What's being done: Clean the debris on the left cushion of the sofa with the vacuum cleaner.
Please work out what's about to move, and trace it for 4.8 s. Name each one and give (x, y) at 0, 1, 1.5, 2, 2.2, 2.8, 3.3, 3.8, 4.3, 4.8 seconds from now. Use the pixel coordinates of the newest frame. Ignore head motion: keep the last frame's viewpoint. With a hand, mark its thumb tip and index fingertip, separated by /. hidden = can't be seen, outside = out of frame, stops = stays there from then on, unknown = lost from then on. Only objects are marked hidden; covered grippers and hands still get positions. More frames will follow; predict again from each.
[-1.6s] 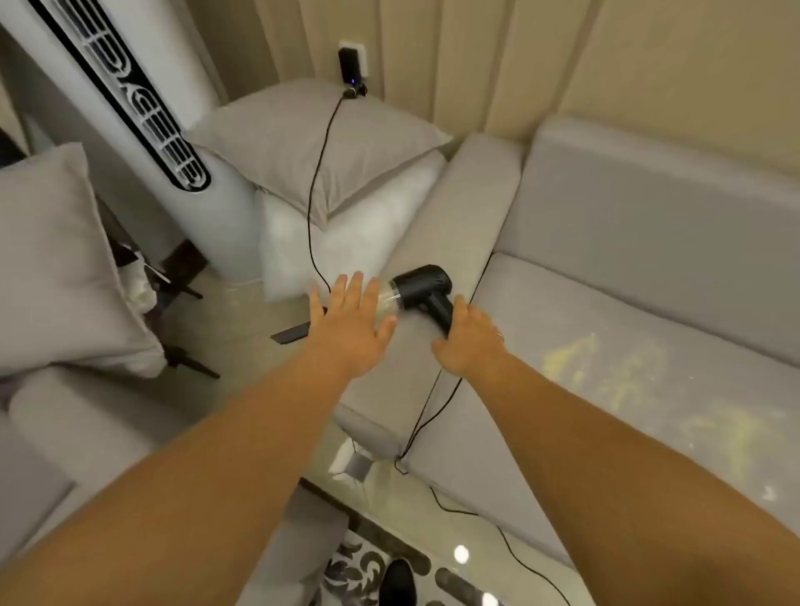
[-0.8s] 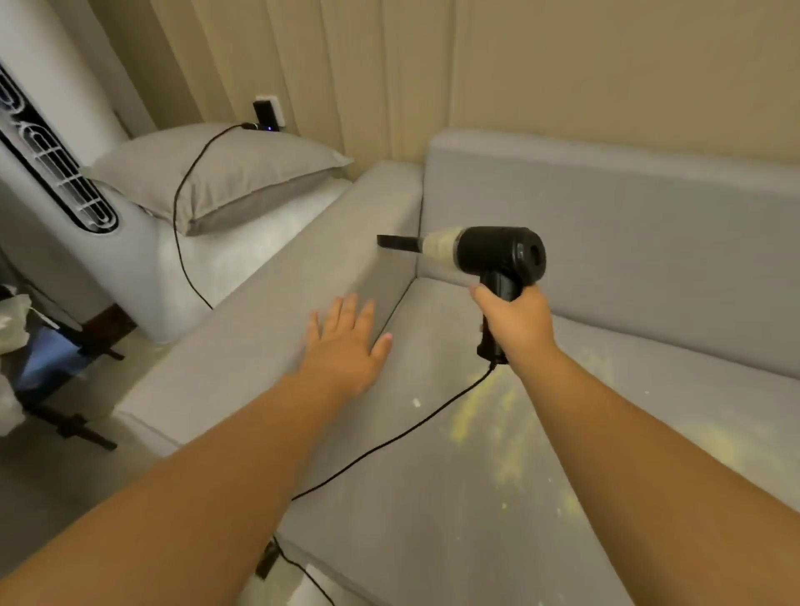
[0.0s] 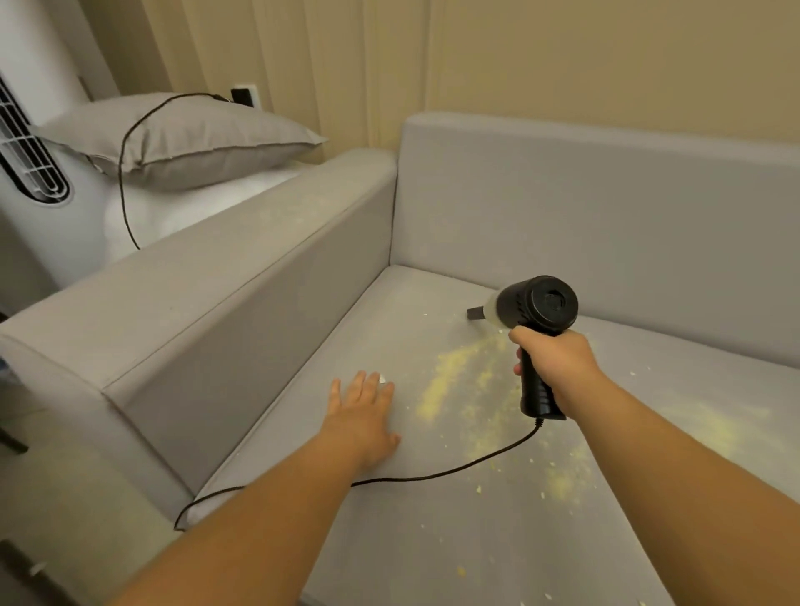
black corded handheld vacuum cleaner: (530, 307) (490, 320) (479, 369) (472, 416) (467, 421) (556, 384) (577, 362) (561, 365) (560, 365) (521, 354)
left hand: (396, 430)/(388, 376) (404, 432)/(391, 389) (405, 456)/(392, 412) (401, 493)/(387, 445) (409, 497)/(391, 446) (457, 452)/(439, 411) (456, 446)/(438, 405) stops
right hand: (511, 339)/(518, 339) (473, 350)/(478, 351) (466, 409)/(469, 409) (459, 464)/(463, 462) (454, 469)/(459, 469) (535, 423)/(539, 428) (552, 391)/(557, 387) (536, 395)/(539, 392) (536, 394)/(538, 391) (504, 387)/(505, 389)

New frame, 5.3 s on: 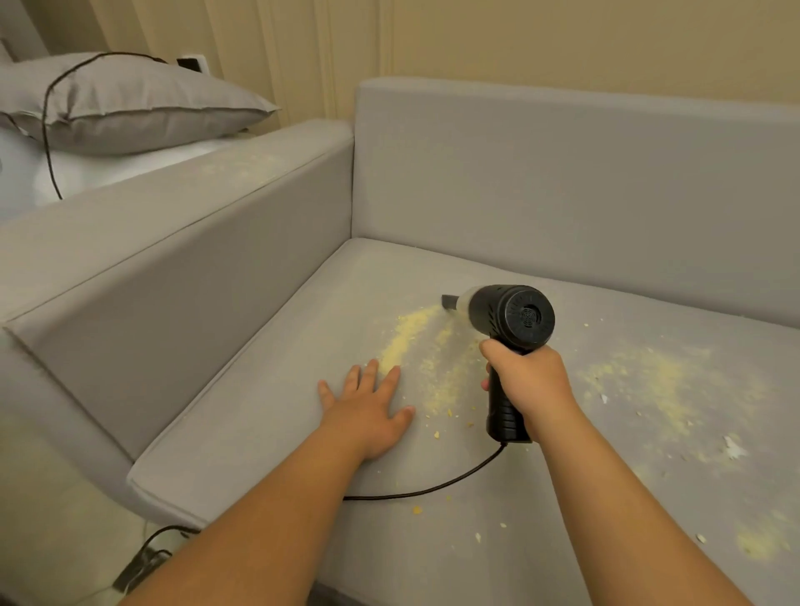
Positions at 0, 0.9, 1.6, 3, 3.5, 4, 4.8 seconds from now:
black corded handheld vacuum cleaner: (509, 316) (469, 309) (496, 329) (448, 333) (496, 332) (474, 346) (484, 352)
left hand: (411, 402)/(395, 363) (399, 405)/(381, 365) (389, 411)/(372, 369) (386, 419)/(368, 373) (383, 421)/(366, 377) (369, 444)/(358, 398) (370, 446)/(358, 400)
right hand: (487, 354)/(488, 353) (451, 347)/(453, 350) (473, 368)/(475, 369) (431, 379)/(433, 383) (470, 368)/(475, 367) (452, 390)/(455, 386) (459, 395)/(462, 394)

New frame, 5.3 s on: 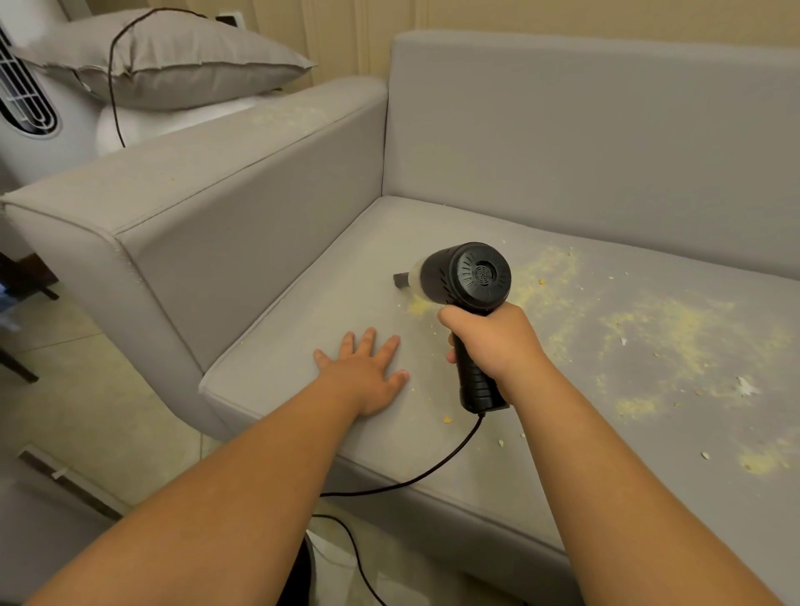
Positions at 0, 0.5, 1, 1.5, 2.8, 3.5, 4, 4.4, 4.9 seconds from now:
black corded handheld vacuum cleaner: (462, 279) (508, 287) (477, 297) (500, 302) (509, 309) (503, 329) (443, 341) (449, 371) (451, 412)
left hand: (406, 369)/(395, 332) (402, 368)/(390, 335) (408, 383)/(396, 348) (408, 387)/(394, 354) (412, 394)/(403, 359) (415, 408)/(405, 371) (378, 423)/(368, 379) (400, 451)/(387, 400) (403, 475)/(386, 424)
right hand: (443, 316)/(449, 318) (484, 327)/(487, 326) (461, 343)/(465, 346) (477, 346)/(480, 351) (487, 354)/(493, 359) (483, 379)/(486, 385) (420, 393)/(426, 399) (407, 430)/(425, 434) (421, 496)/(437, 483)

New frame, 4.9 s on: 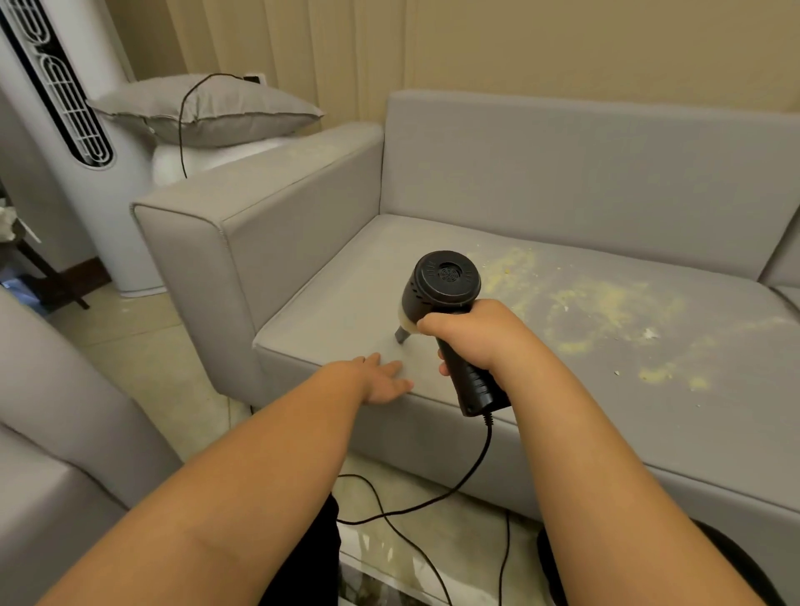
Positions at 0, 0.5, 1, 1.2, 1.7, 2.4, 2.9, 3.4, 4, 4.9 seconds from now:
black corded handheld vacuum cleaner: (440, 290) (476, 292) (505, 296) (513, 297) (546, 309) (575, 257) (549, 218) (521, 219) (495, 225) (496, 224)
left hand: (410, 380)/(395, 357) (443, 391)/(428, 365) (455, 392)/(441, 366) (458, 392)/(444, 368) (469, 395)/(455, 370) (453, 373)/(446, 345) (444, 324)/(432, 296) (441, 313)/(425, 291) (437, 318)/(424, 296) (434, 319)/(418, 297)
right hand: (426, 331)/(434, 333) (457, 332)/(469, 337) (488, 339)/(496, 348) (494, 341)/(505, 349) (524, 351)/(540, 365) (545, 284)/(551, 290) (528, 234)/(533, 239) (503, 233)/(507, 238) (483, 247)/(486, 251) (484, 247)/(488, 251)

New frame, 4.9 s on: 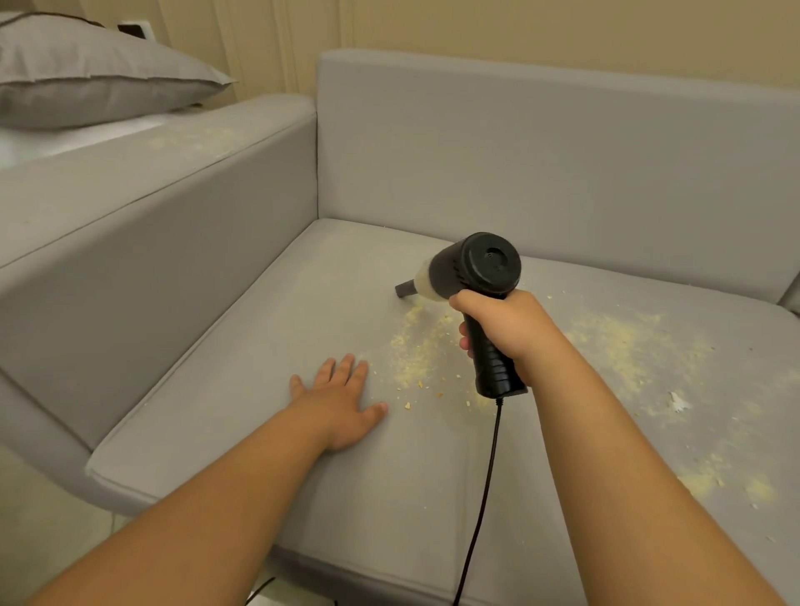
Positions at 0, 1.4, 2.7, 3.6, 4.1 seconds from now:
black corded handheld vacuum cleaner: (474, 269) (503, 270) (487, 314) (495, 336) (465, 355)
left hand: (384, 400)/(363, 358) (386, 399)/(364, 358) (369, 420)/(348, 379) (365, 431)/(339, 390) (361, 439)/(335, 398)
right hand: (455, 306)/(461, 309) (481, 307)/(488, 310) (465, 362)/(469, 362) (473, 386)/(479, 387) (444, 413)/(451, 416)

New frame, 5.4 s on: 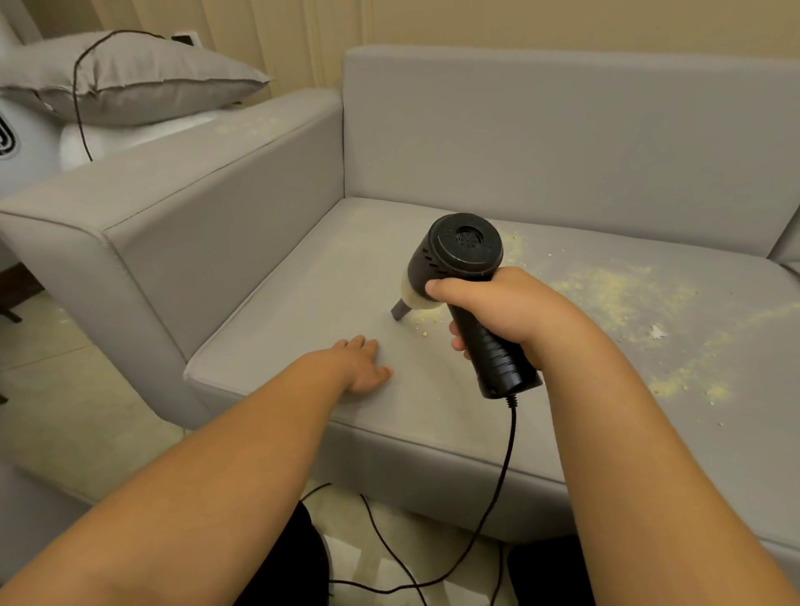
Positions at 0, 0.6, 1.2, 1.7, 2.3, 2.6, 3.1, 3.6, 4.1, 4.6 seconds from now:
black corded handheld vacuum cleaner: (455, 256) (505, 250) (496, 257) (495, 254) (501, 263) (513, 258) (544, 262) (559, 258) (550, 263) (531, 260)
left hand: (389, 365)/(371, 337) (409, 367)/(392, 336) (406, 369)/(389, 337) (406, 371)/(389, 337) (406, 371)/(393, 337) (425, 375)/(418, 343) (439, 377)/(433, 344) stops
right hand: (427, 292)/(445, 307) (482, 293)/(492, 307) (472, 298)/(486, 311) (468, 291)/(482, 306) (478, 297)/(485, 303) (487, 289)/(496, 302) (513, 291)/(528, 308) (527, 284)/(541, 301) (518, 292)/(535, 310) (501, 289)/(515, 310)

